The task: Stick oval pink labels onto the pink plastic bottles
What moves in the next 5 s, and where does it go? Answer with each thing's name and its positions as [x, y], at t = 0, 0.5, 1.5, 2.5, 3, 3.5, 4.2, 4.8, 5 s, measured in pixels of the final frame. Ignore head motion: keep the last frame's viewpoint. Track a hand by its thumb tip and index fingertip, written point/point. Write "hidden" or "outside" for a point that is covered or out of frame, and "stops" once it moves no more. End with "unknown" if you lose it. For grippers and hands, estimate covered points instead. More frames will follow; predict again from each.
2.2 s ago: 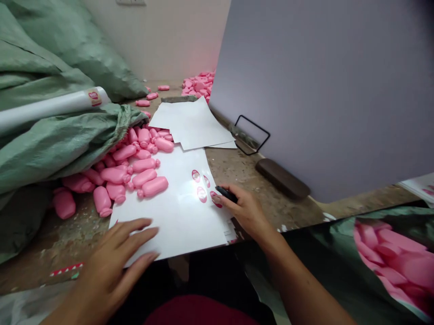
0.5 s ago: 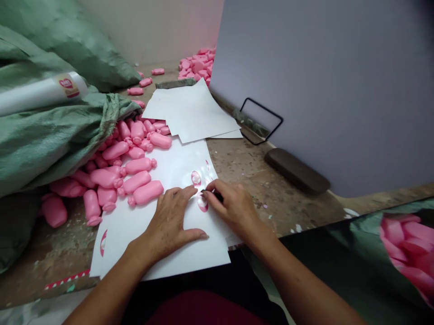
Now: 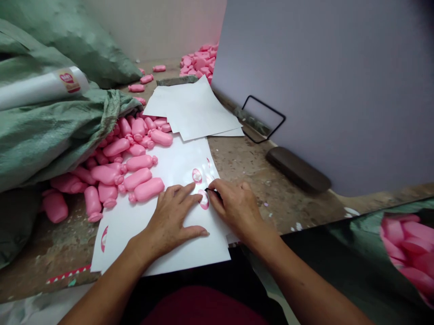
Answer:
black pen-shaped knife: [214, 192] [215, 192] [219, 193] hidden hidden hidden hidden [194, 234] [205, 223]
pink plastic bottle: [148, 190] [148, 190] [148, 190] [164, 213] [173, 226] [173, 249] [172, 256] [175, 249] [175, 250]
oval pink label: [204, 200] [204, 200] [202, 200] [227, 266] hidden outside outside outside outside
left hand: [209, 235]/[201, 200] [209, 235]/[202, 199] [208, 233]/[198, 190] [150, 190]/[161, 174] [169, 230]/[176, 213] [161, 221]/[177, 215] [148, 231]/[178, 217] [184, 242]/[181, 218] [194, 261]/[180, 219]
right hand: [211, 190]/[210, 194] [210, 190]/[209, 193] [212, 191]/[210, 192] [214, 209]/[228, 217] [199, 239]/[197, 241] [193, 241]/[188, 231] [181, 244]/[185, 236] [184, 238]/[185, 234] [194, 227]/[193, 223]

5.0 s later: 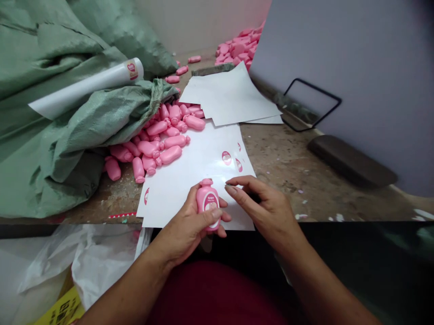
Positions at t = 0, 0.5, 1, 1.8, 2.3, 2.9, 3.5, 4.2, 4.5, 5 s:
black pen-shaped knife: [236, 188] [242, 190] [230, 204] [257, 179] [253, 185] [245, 163] [243, 162] [240, 162] [244, 155] [244, 161]
pink plastic bottle: [207, 205] [208, 213] [206, 215] hidden hidden hidden hidden hidden hidden hidden
pink plastic bottle: [138, 169] [138, 169] [138, 169] [139, 174] [134, 171] [224, 178] [226, 179] [212, 149] stops
oval pink label: [211, 209] [208, 213] [207, 220] hidden hidden hidden hidden hidden hidden hidden
white label backing sheet: [198, 175] [198, 175] [198, 175] [202, 182] [195, 185] stops
left hand: [227, 208]/[213, 184] [204, 191]/[214, 194] [200, 196]/[212, 191] [122, 181]/[141, 171] [139, 172]/[139, 165] [213, 180]/[230, 173] [212, 180]/[228, 179] [220, 148]/[216, 155] stops
right hand: [227, 188]/[224, 188] [223, 192]/[228, 184] [209, 208]/[213, 201] [243, 182]/[241, 175] [240, 186]/[236, 183] [237, 161]/[234, 162] [236, 160]/[234, 164] [230, 160]/[237, 164] [241, 153]/[247, 163] [236, 159]/[235, 161]

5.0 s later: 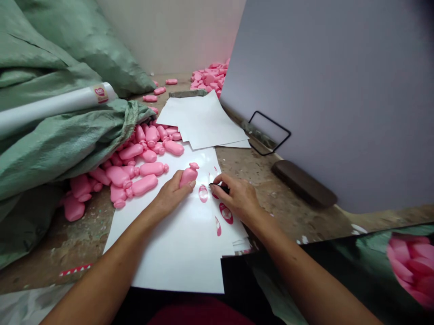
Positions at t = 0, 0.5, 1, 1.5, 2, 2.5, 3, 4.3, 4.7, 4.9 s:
black pen-shaped knife: [221, 188] [216, 187] hidden hidden hidden hidden [213, 229] [209, 238] stops
pink plastic bottle: [189, 176] [188, 176] [183, 185] [183, 251] [183, 255] [183, 251] [176, 246] [185, 246] stops
oval pink label: [203, 193] [202, 193] [214, 216] [185, 279] [184, 276] [184, 270] [176, 263] [187, 270] stops
left hand: [196, 181]/[191, 182] [196, 180]/[191, 181] [193, 191]/[191, 180] [168, 221]/[192, 219] [169, 225]/[193, 222] [172, 223]/[192, 221] [172, 222]/[184, 219] [175, 224]/[188, 219] [170, 220]/[194, 218] [171, 221]/[193, 217]
right hand: [213, 186]/[212, 187] [207, 186]/[214, 190] [219, 201]/[223, 208] [192, 247]/[200, 251] [192, 245]/[200, 250] [192, 241]/[199, 248] [203, 231]/[198, 223] [191, 249]/[195, 220] [191, 245]/[197, 219] [190, 244]/[196, 218]

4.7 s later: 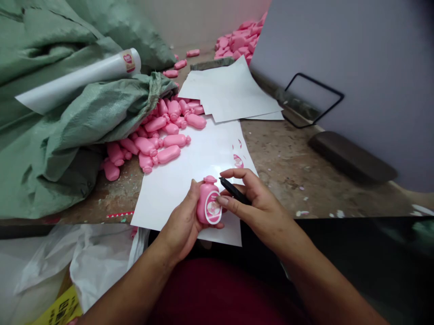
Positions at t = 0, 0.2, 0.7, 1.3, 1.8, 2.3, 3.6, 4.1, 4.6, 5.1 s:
black pen-shaped knife: [234, 191] [234, 191] [232, 191] [241, 189] [251, 183] [224, 246] outside [274, 104] [284, 136] [227, 197]
pink plastic bottle: [208, 201] [208, 201] [208, 202] [209, 205] [159, 228] hidden hidden hidden hidden hidden
oval pink label: [213, 208] [213, 208] [212, 208] [211, 206] [158, 228] hidden hidden hidden hidden hidden
white label backing sheet: [194, 180] [194, 180] [194, 180] [194, 180] [194, 180] [203, 183] outside [231, 95] [230, 90] [230, 90]
left hand: [195, 179]/[218, 181] [196, 179]/[217, 180] [198, 179]/[215, 182] [229, 211]/[220, 187] [160, 237]/[170, 217] [146, 227]/[150, 199] unknown
right hand: [217, 196]/[221, 179] [216, 195]/[220, 178] [215, 196]/[220, 178] [220, 193]/[224, 185] [227, 182]/[233, 177] [220, 242]/[207, 227] outside [267, 107]/[272, 102] [267, 139]/[266, 134] [219, 196]/[214, 195]

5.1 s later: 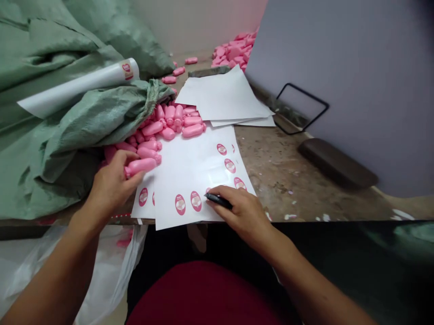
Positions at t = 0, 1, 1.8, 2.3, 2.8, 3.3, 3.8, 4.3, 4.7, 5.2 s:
black pen-shaped knife: [218, 200] [209, 194] [210, 195] [211, 195] [211, 195] [212, 195] [213, 195] [211, 198] [214, 192] [213, 201]
pink plastic bottle: [142, 165] [174, 186] [171, 186] [171, 186] [173, 189] [186, 201] stops
oval pink label: [196, 201] [196, 201] [196, 201] [196, 201] [195, 203] [189, 205] [189, 207] [190, 205] [188, 203] [191, 205]
left hand: [146, 171]/[140, 161] [177, 176]/[173, 173] [176, 180]/[174, 173] [176, 181]/[175, 172] [180, 182]/[178, 174] [169, 177]/[193, 179] [182, 183]/[192, 183] [182, 185]/[196, 181] [179, 184]/[192, 181] [182, 185]/[190, 181]
right hand: [212, 199]/[207, 198] [206, 192]/[205, 195] [203, 193]/[207, 197] [202, 192]/[207, 196] [197, 188]/[210, 197] [191, 193]/[199, 203] [193, 192]/[200, 201] [198, 194]/[200, 199] [204, 191]/[203, 196] [196, 196]/[203, 201]

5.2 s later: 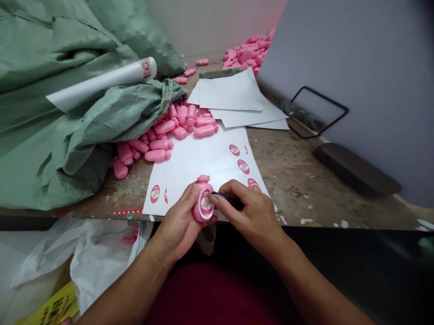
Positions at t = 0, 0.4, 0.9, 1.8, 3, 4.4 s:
black pen-shaped knife: [229, 200] [228, 200] [230, 199] [224, 195] [226, 190] [235, 192]
pink plastic bottle: [203, 200] [202, 201] [207, 204] [204, 199] [203, 199] [208, 209]
left hand: [197, 183]/[206, 180] [197, 184]/[207, 180] [201, 185]/[212, 182] [197, 184]/[206, 179] [196, 183]/[205, 179] [229, 228]/[216, 191]
right hand: [213, 195]/[219, 201] [212, 195]/[218, 200] [214, 198]/[224, 211] [209, 195]/[213, 200] [209, 194]/[222, 189] [215, 196]/[231, 199]

